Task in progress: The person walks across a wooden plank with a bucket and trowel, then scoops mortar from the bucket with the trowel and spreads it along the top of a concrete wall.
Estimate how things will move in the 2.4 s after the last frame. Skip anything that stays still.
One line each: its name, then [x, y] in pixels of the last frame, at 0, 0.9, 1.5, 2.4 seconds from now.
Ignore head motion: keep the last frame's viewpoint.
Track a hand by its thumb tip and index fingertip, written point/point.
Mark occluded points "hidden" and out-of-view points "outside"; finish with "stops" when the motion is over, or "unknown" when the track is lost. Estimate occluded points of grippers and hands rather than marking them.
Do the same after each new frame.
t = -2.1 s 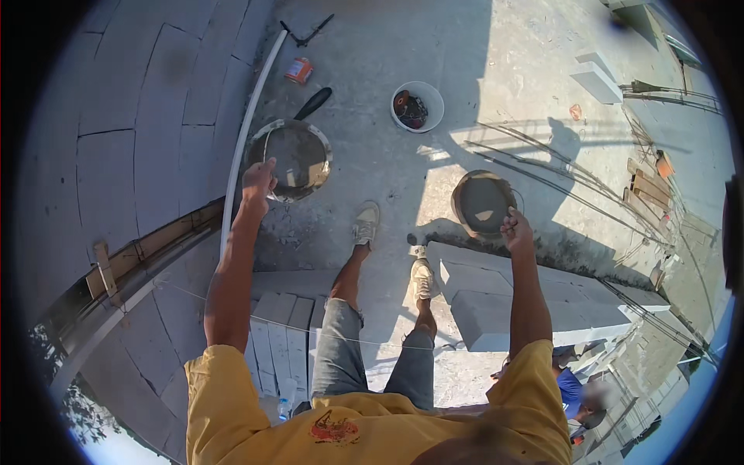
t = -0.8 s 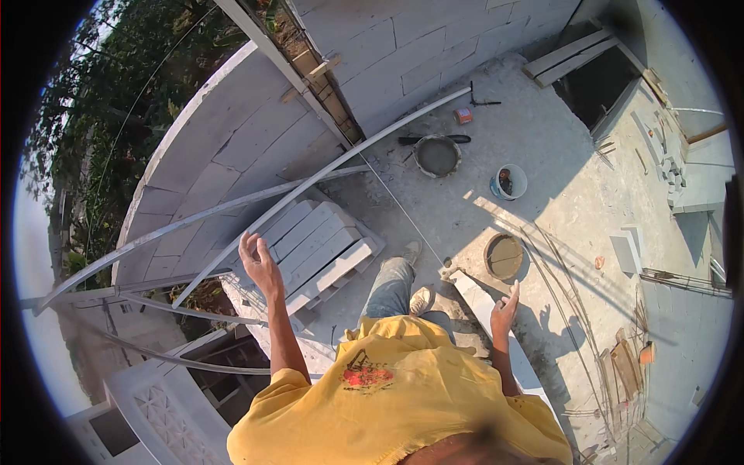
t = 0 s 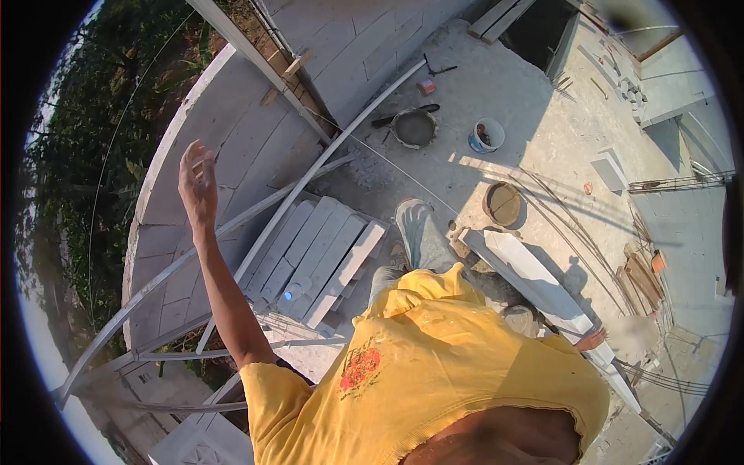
left hand: [209, 154]/[199, 141] [329, 45]/[320, 22] [291, 365]/[273, 358] [310, 398]/[294, 399]
right hand: [491, 278]/[493, 261] [491, 271]/[509, 258] [506, 270]/[522, 246] [511, 262]/[519, 236]

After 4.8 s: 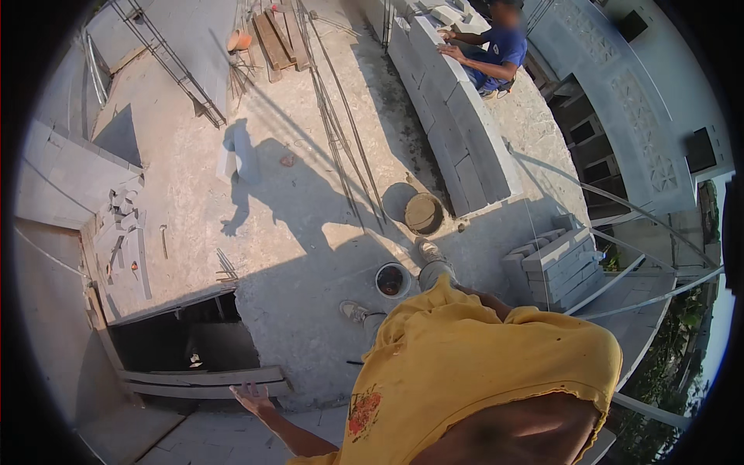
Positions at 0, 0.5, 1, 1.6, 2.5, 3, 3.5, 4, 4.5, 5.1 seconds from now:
black mortar-crusted bucket: [426, 330] [426, 330] [426, 330] [426, 330] [426, 330] [425, 327] [428, 326] [426, 332] [444, 352] [402, 372]
brown mortar bucket: [423, 213] [423, 213] [423, 213] [423, 213] [423, 213] [423, 213] [422, 214] [424, 219] [417, 204] [365, 203]
left hand: [225, 376]/[226, 376] [372, 348]/[366, 355] [412, 336]/[405, 344] [449, 341]/[455, 342] [452, 347]/[457, 343] [444, 337]/[450, 333] [444, 343]/[447, 335] [440, 347]/[449, 344] [452, 376]/[462, 369] [411, 391]/[418, 383]
right hand: [493, 363]/[490, 351] [462, 273]/[457, 268] [460, 258]/[453, 247] [445, 232]/[440, 220] [433, 212]/[427, 208] [431, 232]/[427, 216] [436, 230]/[426, 229] [431, 203]/[436, 204] [417, 188]/[422, 189] [374, 182]/[373, 175]

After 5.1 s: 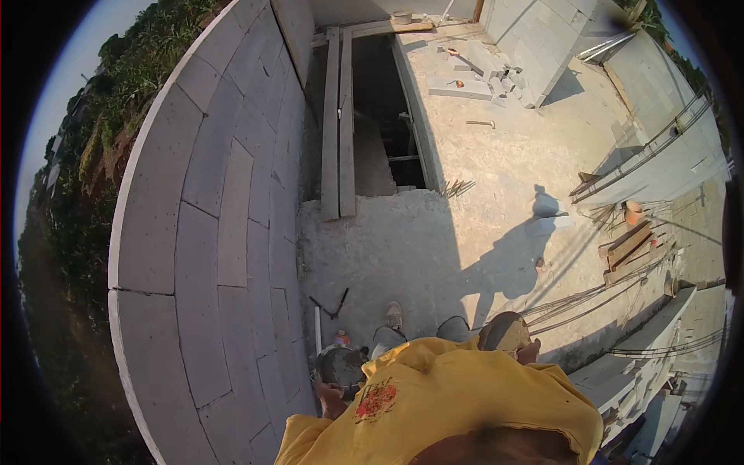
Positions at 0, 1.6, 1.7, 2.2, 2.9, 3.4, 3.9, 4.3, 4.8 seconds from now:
black mortar-crusted bucket: [339, 367] [298, 191] [296, 171] [304, 121] [308, 66] [314, 51] [318, 42] [318, 35] [320, 19]
brown mortar bucket: [505, 335] [437, 163] [428, 154] [394, 124] [387, 91] [377, 73] [366, 65] [369, 50] [377, 30]
left hand: [318, 375]/[327, 382] [277, 189]/[280, 194] [280, 167]/[283, 172] [288, 116]/[291, 118] [299, 57]/[298, 60] [306, 43]/[305, 44] [310, 35]/[309, 36] [310, 29]/[310, 30] [313, 16]/[313, 16]
right hand: [525, 341]/[529, 340] [461, 156]/[463, 165] [454, 145]/[452, 153] [432, 115]/[431, 123] [401, 89]/[400, 97] [387, 72]/[386, 78] [371, 68]/[368, 74] [377, 47]/[377, 55] [386, 26]/[387, 32]

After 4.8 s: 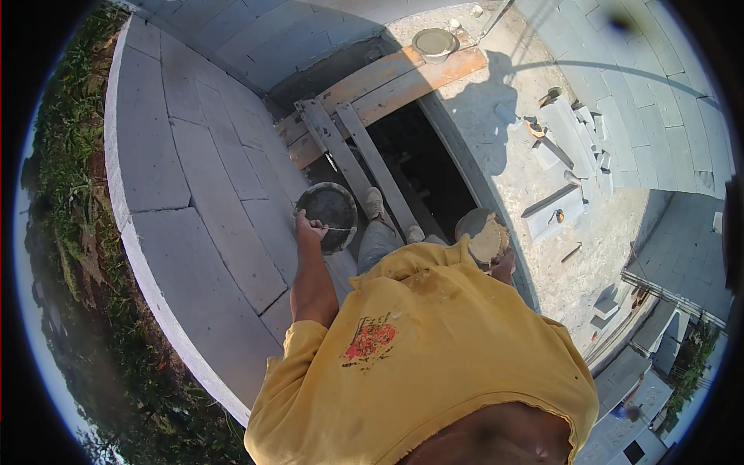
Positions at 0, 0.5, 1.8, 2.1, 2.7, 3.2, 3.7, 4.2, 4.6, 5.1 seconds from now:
black mortar-crusted bucket: [327, 216] [297, 166] [312, 104] stops
brown mortar bucket: [481, 236] [445, 207] [376, 81] stops
left hand: [300, 209]/[307, 220] [274, 158]/[280, 166] [293, 113]/[294, 119] [285, 138]/[277, 146] [299, 81]/[294, 93] [306, 46]/[305, 52] [292, 95]/[286, 102] [294, 53]/[289, 61] outside [475, 63]/[457, 59]
right hand: [508, 249]/[505, 251] [475, 207]/[469, 213] [385, 79]/[386, 82] [411, 113]/[423, 113] [364, 87]/[375, 103] [345, 191]/[361, 199] [456, 92]/[443, 100] [385, 161]/[394, 173] [456, 138]/[444, 145] [561, 101]/[565, 111]

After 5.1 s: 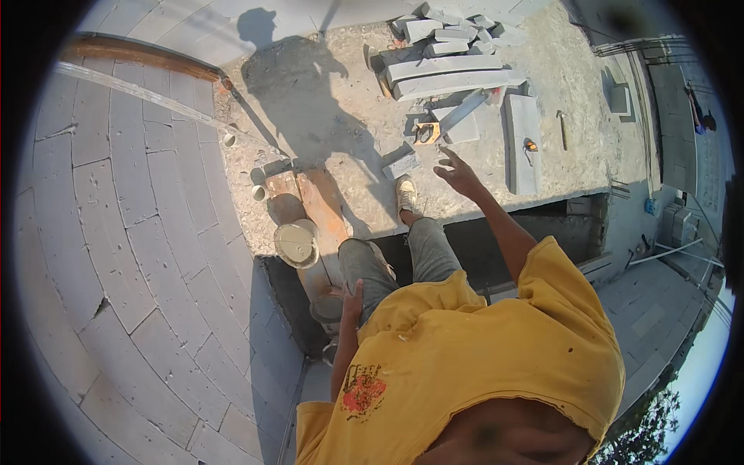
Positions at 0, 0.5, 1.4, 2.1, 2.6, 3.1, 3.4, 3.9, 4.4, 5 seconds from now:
trowel with pale handle: [375, 66] [375, 66] [382, 74] [410, 93] [436, 54] [362, 76] [314, 101] [239, 197] [264, 275] [301, 336]
left hand: [355, 277]/[339, 277] [259, 172]/[263, 178] [348, 179]/[324, 181] [401, 185]/[380, 193] [428, 232]/[439, 210] [378, 331]/[391, 320] [390, 345]/[401, 334] [473, 204]/[484, 188] [505, 299]/[509, 279] outside
right hand: [434, 169]/[442, 148] [495, 165]/[512, 173] [383, 93]/[387, 85] [423, 112]/[424, 107] [457, 68]/[457, 62] [393, 82]/[388, 78] [347, 93]/[344, 88] [256, 181]/[251, 174] [279, 261]/[274, 254] [314, 331]/[308, 324]

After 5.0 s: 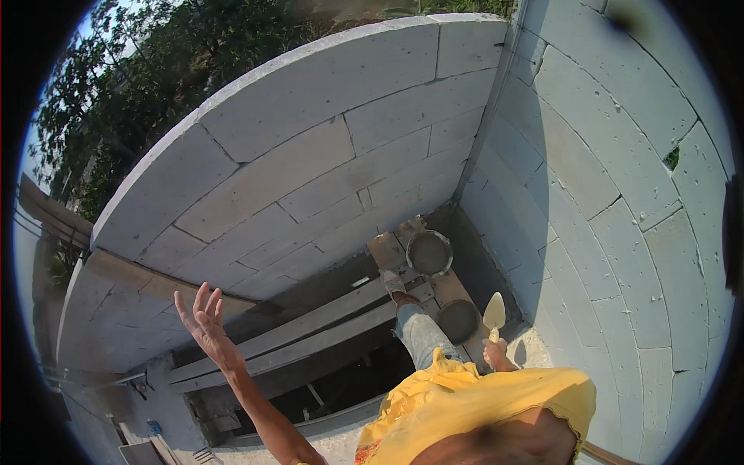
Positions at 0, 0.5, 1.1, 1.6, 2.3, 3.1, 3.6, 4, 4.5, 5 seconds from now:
trowel with pale handle: [495, 319] [469, 204] [463, 293] [429, 244] [448, 264] [415, 265] [417, 262] [436, 251] [509, 120] outside
left hand: [199, 313]/[184, 291] [300, 212]/[299, 215] [323, 295]/[320, 287] [332, 290]/[327, 282] [335, 288]/[330, 281] [330, 286]/[326, 278] [330, 283]/[326, 274] [332, 286]/[327, 275] [336, 248]/[329, 235] [320, 270]/[313, 255]
right hand: [484, 339]/[490, 338] [456, 231]/[466, 235] [442, 292]/[449, 286] [426, 255]/[428, 255] [450, 282]/[456, 276] [413, 275]/[421, 277] [413, 277]/[419, 282] [430, 271]/[437, 278] [506, 151]/[515, 163] outside

